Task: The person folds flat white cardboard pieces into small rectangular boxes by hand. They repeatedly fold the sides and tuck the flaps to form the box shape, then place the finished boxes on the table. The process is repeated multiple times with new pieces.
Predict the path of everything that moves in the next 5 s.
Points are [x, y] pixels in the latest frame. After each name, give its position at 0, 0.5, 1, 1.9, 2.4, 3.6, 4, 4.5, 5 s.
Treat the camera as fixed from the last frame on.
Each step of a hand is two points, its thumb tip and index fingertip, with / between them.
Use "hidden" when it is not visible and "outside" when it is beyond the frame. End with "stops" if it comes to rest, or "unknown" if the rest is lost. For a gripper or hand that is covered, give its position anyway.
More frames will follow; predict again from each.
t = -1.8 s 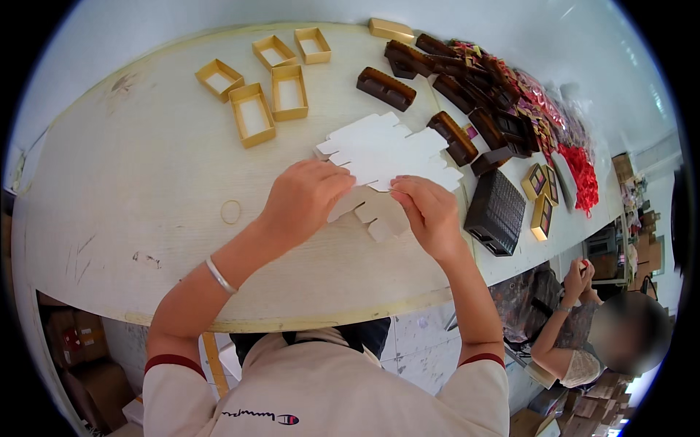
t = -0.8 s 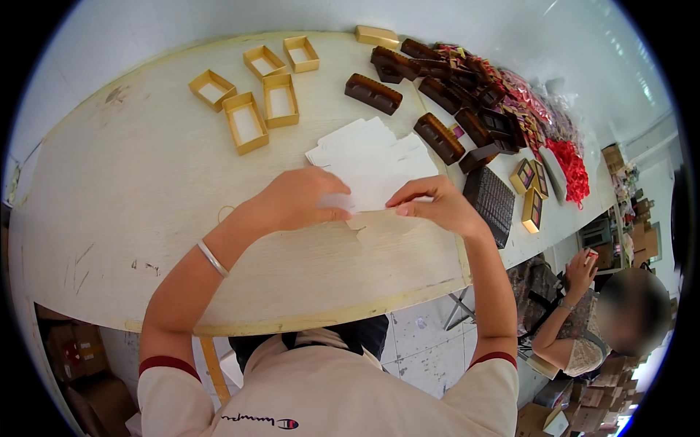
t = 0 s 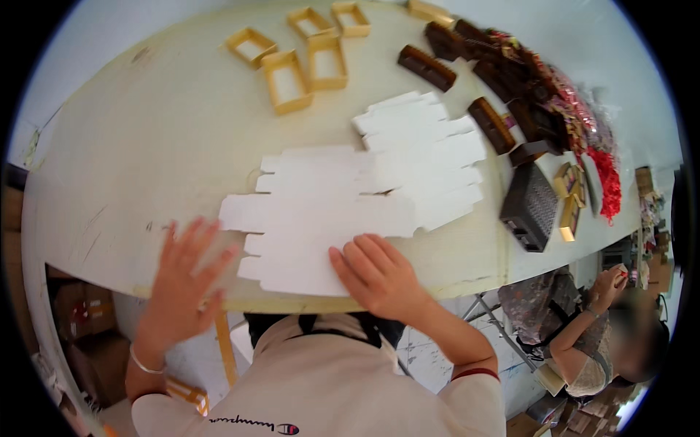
white and gold cardboard box blank: [323, 219] [291, 245] [285, 250] [292, 260] [276, 271] [290, 278] [290, 279] [291, 284] [292, 265]
left hand: [220, 284]/[231, 251] [282, 316]/[274, 303] [285, 313]/[287, 296] [276, 300]/[281, 291] [263, 245]/[263, 240] [280, 317]/[278, 304] [281, 305]/[275, 292] [262, 267]/[271, 249] [265, 273]/[273, 261]
right hand: [350, 270]/[337, 256] [330, 306]/[329, 285] [325, 309]/[325, 286] [323, 303]/[318, 300] [341, 301]/[320, 284] [315, 322]/[312, 302] [327, 303]/[312, 289] [319, 306]/[308, 293] [305, 291]/[302, 288]

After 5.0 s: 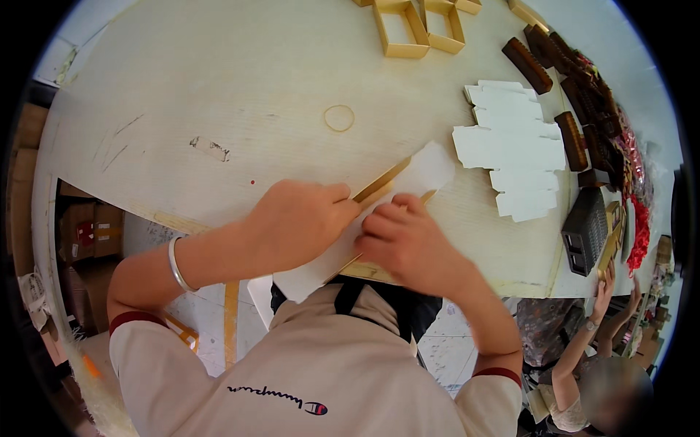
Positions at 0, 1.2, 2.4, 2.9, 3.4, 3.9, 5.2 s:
white and gold cardboard box blank: [363, 222] [374, 202] [363, 194] [369, 190] [371, 191] [392, 200] [344, 200]
left hand: [328, 224]/[343, 212] [369, 268]/[370, 261] [359, 271]/[367, 245] [355, 258]/[360, 237] [341, 261]/[353, 253] [341, 255]/[356, 237] [332, 257]/[340, 234]
right hand: [371, 254]/[369, 250] [384, 267]/[399, 263] [395, 260]/[389, 240] [387, 256]/[378, 239] [387, 260]/[386, 251] [387, 263]/[388, 255] [365, 267]/[357, 233]

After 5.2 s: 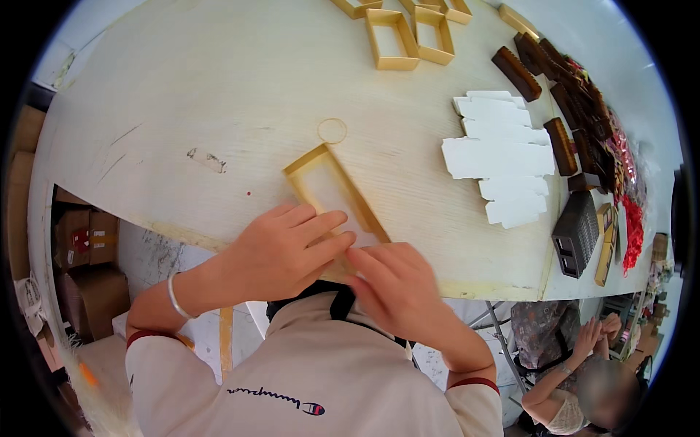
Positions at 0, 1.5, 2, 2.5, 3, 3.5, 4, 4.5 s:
white and gold cardboard box blank: [337, 210] [354, 214] [349, 212] [347, 210] [351, 205] [350, 205] [360, 210] [350, 219]
left hand: [325, 265]/[333, 242] [349, 267]/[350, 264] [352, 276]/[356, 241] [341, 270]/[344, 254] [344, 285]/[348, 267] [328, 279]/[340, 264] [337, 278]/[339, 249] [343, 290]/[339, 279]
right hand: [358, 275]/[350, 242] [380, 296]/[375, 288] [368, 266]/[370, 252] [372, 269]/[363, 252] [372, 270]/[364, 254] [367, 269]/[351, 248] [387, 275]/[384, 239] [372, 287]/[362, 266]

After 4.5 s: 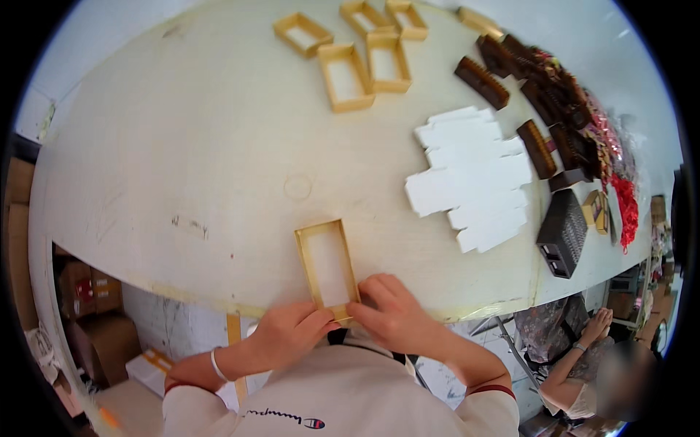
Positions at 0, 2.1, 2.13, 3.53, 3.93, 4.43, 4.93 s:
white and gold cardboard box blank: [328, 269] [398, 69] stops
white and gold cardboard box blank: [470, 179] [339, 247] [339, 247] [337, 285] [329, 266] [333, 270] [334, 281]
left hand: [334, 328]/[328, 319] [331, 301]/[328, 284] [332, 305]/[330, 289] [305, 281]/[305, 284] [341, 299]/[337, 290] [321, 327]/[316, 315] [322, 329]/[314, 316]
right hand: [361, 322]/[348, 305] [372, 277]/[374, 264] [373, 280]/[374, 268] [386, 319]/[382, 289] [349, 324]/[348, 308] [360, 327]/[363, 313] [358, 324]/[360, 309]

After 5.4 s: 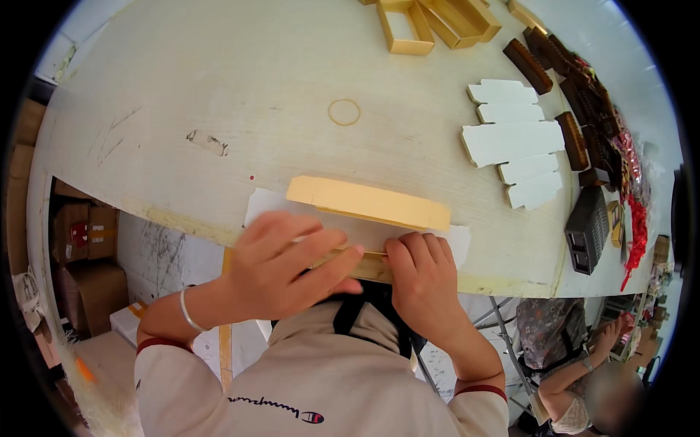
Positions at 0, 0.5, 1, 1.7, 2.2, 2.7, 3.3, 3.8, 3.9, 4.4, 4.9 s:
white and gold cardboard box blank: [361, 229] [355, 225] [370, 209] [370, 202] [376, 198] [380, 188] [373, 184] [380, 186] stops
left hand: [345, 264]/[346, 230] [320, 221]/[338, 208] [317, 273]/[332, 249] [360, 259]/[364, 250] [358, 253]/[361, 248] [375, 256]/[366, 231] [366, 256]/[365, 242] [347, 250]/[363, 244] [347, 253]/[362, 248] [344, 253]/[353, 247] [348, 250]/[344, 242]
right hand: [395, 263]/[390, 250] [364, 268]/[357, 250] [392, 253]/[384, 242] [368, 263]/[373, 238] [384, 279]/[384, 281] [384, 254]/[381, 230] [389, 258]/[383, 231] [387, 259]/[385, 246] [388, 261]/[384, 247] [394, 260]/[392, 254] [389, 262]/[380, 251]

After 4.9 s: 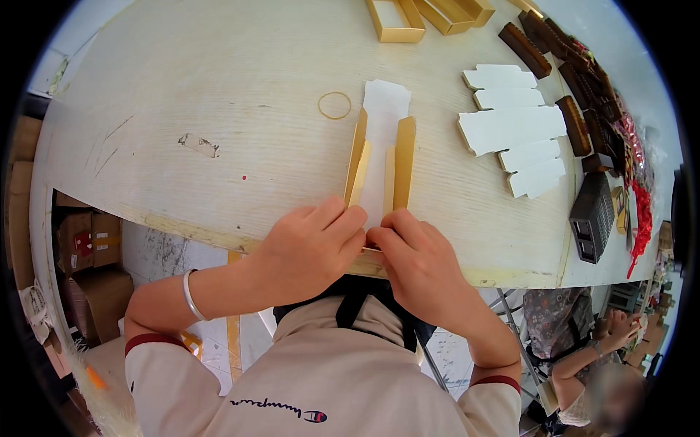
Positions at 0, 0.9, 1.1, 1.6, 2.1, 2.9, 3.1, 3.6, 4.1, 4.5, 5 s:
white and gold cardboard box blank: [377, 180] [378, 209] [370, 200] [378, 201] [381, 204] [367, 231] [371, 229] [386, 226] [379, 222] [377, 214] [380, 203]
left hand: [346, 246]/[341, 239] [338, 276]/[330, 260] [336, 279]/[338, 254] [299, 232]/[317, 223] [357, 193]/[366, 182] [330, 292]/[338, 264] [348, 308]/[348, 257] [361, 220]/[352, 167] [309, 256]/[345, 234] [339, 271]/[343, 260] [363, 263]/[371, 258]
right hand: [388, 257]/[378, 246] [363, 284]/[350, 258] [369, 290]/[351, 255] [403, 261]/[385, 228] [360, 243]/[363, 234] [428, 260]/[398, 244] [423, 259]/[399, 226] [396, 170]/[395, 169] [430, 255]/[412, 235] [397, 280]/[401, 267] [381, 265]/[386, 257]

